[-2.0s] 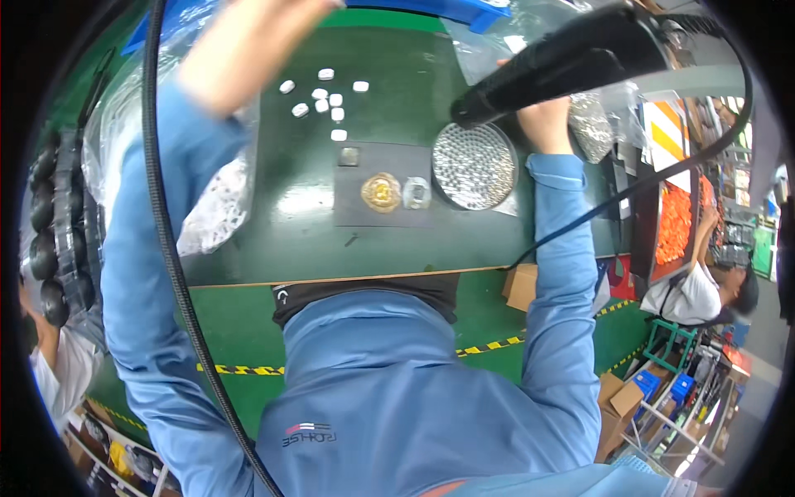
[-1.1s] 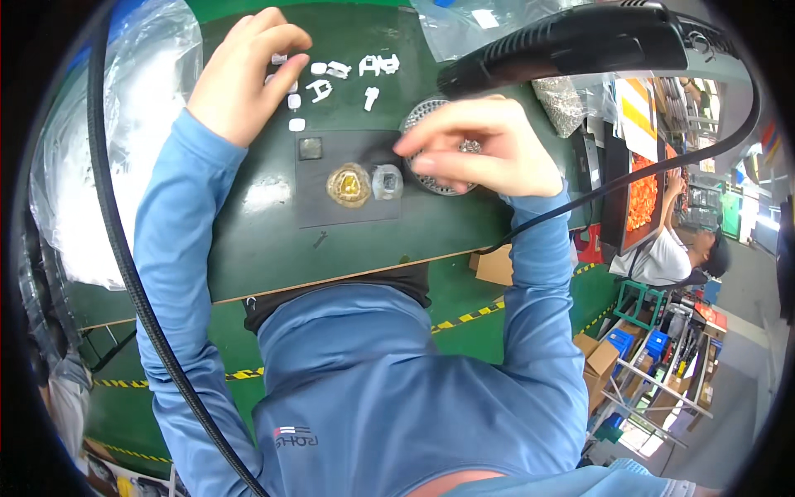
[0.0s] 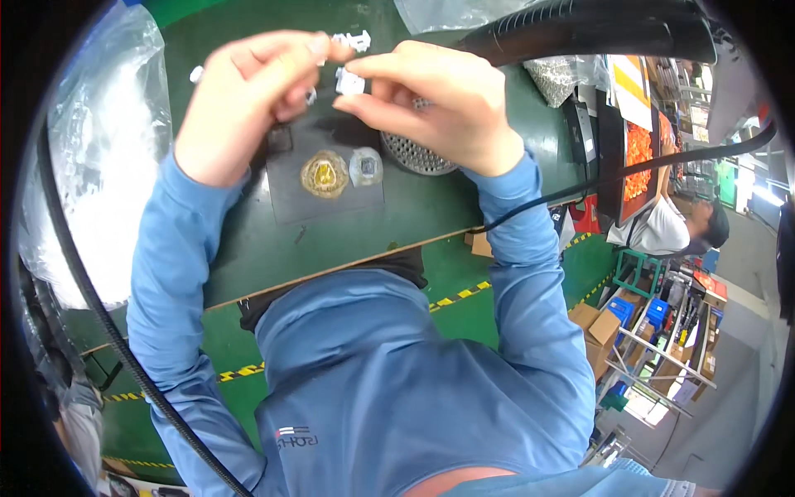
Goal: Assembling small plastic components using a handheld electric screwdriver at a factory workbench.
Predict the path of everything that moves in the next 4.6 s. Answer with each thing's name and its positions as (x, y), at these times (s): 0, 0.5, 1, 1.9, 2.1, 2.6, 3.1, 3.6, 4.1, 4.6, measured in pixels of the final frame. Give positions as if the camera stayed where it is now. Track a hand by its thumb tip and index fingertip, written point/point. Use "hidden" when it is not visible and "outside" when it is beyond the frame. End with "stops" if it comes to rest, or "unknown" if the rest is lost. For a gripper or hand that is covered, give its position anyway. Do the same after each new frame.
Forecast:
black electric screwdriver: (590, 30) (590, 30) (590, 30) (590, 30) (590, 30) (590, 30) (590, 30) (590, 30) (382, 80) (509, 62)
small white plastic cap: (350, 83) (363, 167) (365, 167) (368, 167) (368, 167) (368, 167) (368, 167) hidden hidden hidden
white U-shaped plastic bracket: (309, 54) (309, 54) (316, 57) (347, 112) (381, 127) (383, 142) (368, 160) (364, 166) stops
left hand: (311, 44)/(339, 55) (211, 17)/(224, 14) (309, 57)/(309, 42) (332, 120)/(339, 105) (352, 135)/(366, 119) (365, 118)/(355, 118) (325, 86)/(327, 87) (357, 183)/(355, 139) (357, 180)/(362, 155) (356, 182)/(361, 154)
right hand: (346, 113)/(354, 79) (371, 188)/(369, 158) (366, 170)/(363, 152) (365, 144)/(365, 102) (375, 150)/(378, 126) (373, 167)/(376, 124) (366, 185)/(365, 155) (373, 190)/(368, 150) (360, 77)/outside (610, 83)/outside

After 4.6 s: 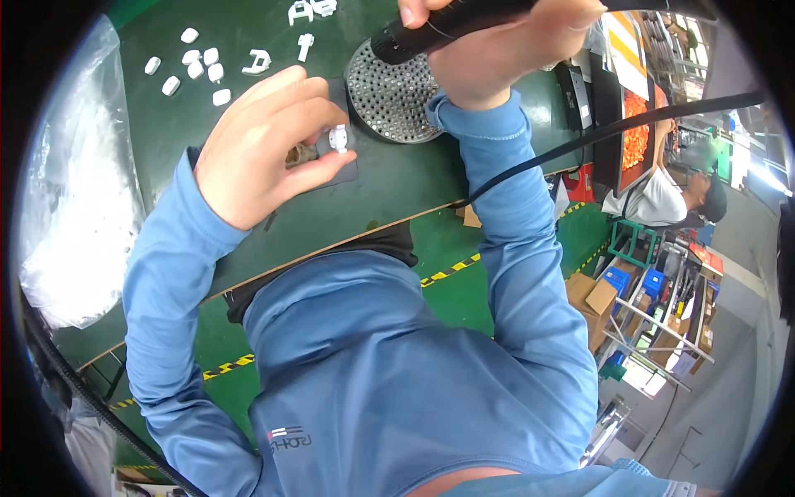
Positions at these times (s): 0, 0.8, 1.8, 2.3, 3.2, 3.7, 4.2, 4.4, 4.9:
black electric screwdriver: (497, 12) (479, 16) (520, 62) (502, 59) (498, 19) (524, 22) (519, 67) (518, 62) (518, 72)
right hand: (621, 29)/outside (592, 5)/outside (695, 164)/outside (646, 213)/outside (628, 37)/outside (666, 90)/outside (701, 174)/outside (697, 173)/outside (682, 204)/outside

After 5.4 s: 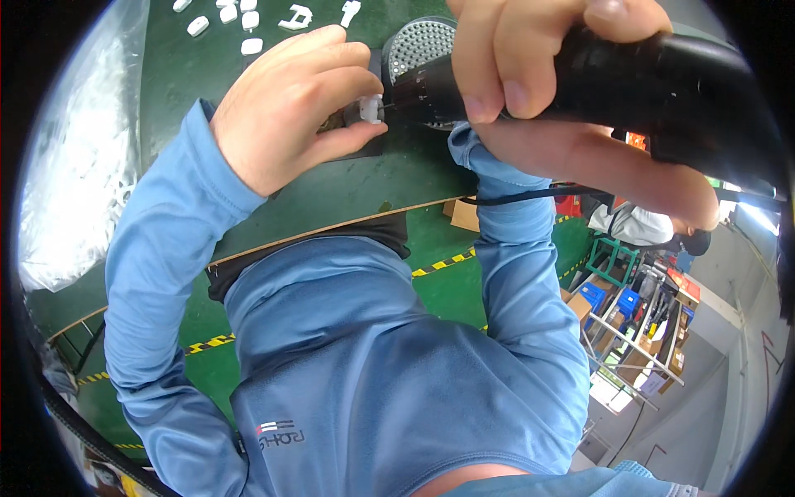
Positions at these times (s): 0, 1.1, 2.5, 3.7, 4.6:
black electric screwdriver: (615, 82) (637, 69) (638, 107) (602, 89) (589, 63)
left hand: (354, 125)/(375, 89) (362, 132)/(388, 84) (341, 111)/(347, 99) (379, 125)/(392, 94) (382, 121)/(366, 101)
right hand: (674, 216)/(620, 4) (734, 199)/(697, 21) unknown

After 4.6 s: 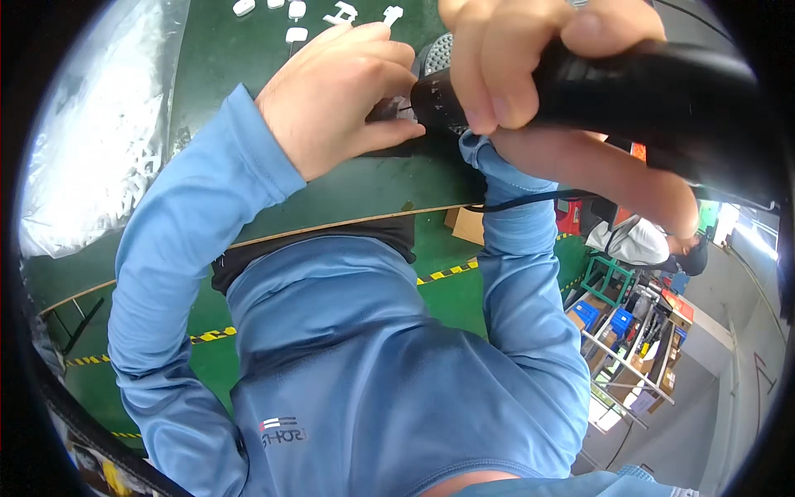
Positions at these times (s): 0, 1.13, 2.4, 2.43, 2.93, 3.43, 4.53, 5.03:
black electric screwdriver: (615, 89) (655, 72) (590, 16) (587, 14) outside stops
white U-shaped plastic bracket: (405, 109) outside hidden hidden hidden hidden hidden hidden
small white plastic cap: hidden hidden hidden hidden outside hidden outside (401, 114)
left hand: (412, 124)/(398, 103) outside outside outside outside outside outside/(386, 18) outside
right hand: (704, 138)/outside (648, 152)/(623, 30) (679, 89)/outside (679, 98)/outside (354, 45)/(360, 26) (304, 24)/(305, 5) (392, 17)/outside (409, 130)/(410, 102)

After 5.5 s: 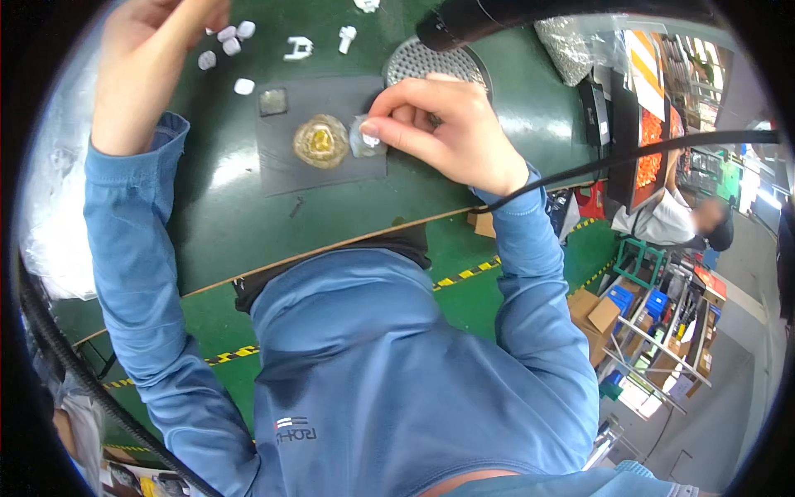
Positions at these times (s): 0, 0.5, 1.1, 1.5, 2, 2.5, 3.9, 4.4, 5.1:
black electric screwdriver: (522, 10) (522, 10) (522, 10) (522, 10) (522, 10) (522, 10) (522, 10) (393, 15) (588, 62)
white U-shaped plastic bracket: hidden (202, 28) (377, 84) (325, 54) (320, 94) (380, 128) (370, 135) (365, 133) (364, 135)
left hand: outside (189, 12)/(181, 10) (353, 72)/(368, 73) (305, 91)/(316, 57) (292, 81)/(309, 80) (271, 12)/(295, 14) (363, 153)/(377, 105) (358, 152)/(368, 120) (355, 151)/(364, 119)
right hand: (369, 129)/(379, 118) (369, 136)/(382, 127) (361, 102)/(372, 51) (335, 113)/(343, 72) (339, 129)/(343, 69) (384, 146)/(384, 115) (376, 163)/(380, 127) outside (655, 118)/(597, 29)

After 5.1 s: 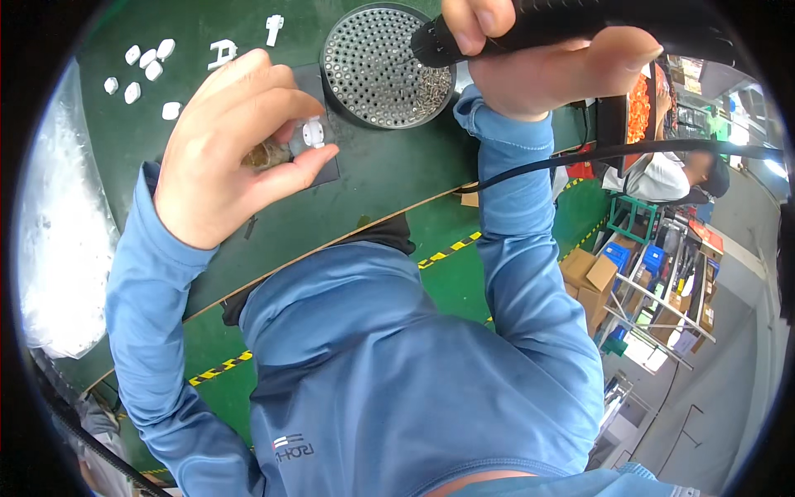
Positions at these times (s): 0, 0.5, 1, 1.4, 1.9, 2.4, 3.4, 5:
black electric screwdriver: (571, 17) (586, 28) (596, 75) (581, 65) (581, 66) (581, 69) (565, 53) (564, 23)
white U-shaped plastic bracket: (313, 133) (315, 133) (328, 127) (326, 126) (327, 124) (329, 126) (321, 128) (321, 126)
left hand: (307, 152)/(308, 115) (301, 151)/(304, 113) (317, 146)/(322, 109) (313, 148)/(324, 104) (309, 146)/(326, 97) (313, 149)/(327, 104) (313, 146)/(309, 117) (313, 145)/(311, 112)
right hand: (656, 81)/outside (675, 129)/outside (704, 299)/outside (699, 299)/outside (694, 311)/outside (688, 299)/outside (668, 257)/outside (640, 91)/outside

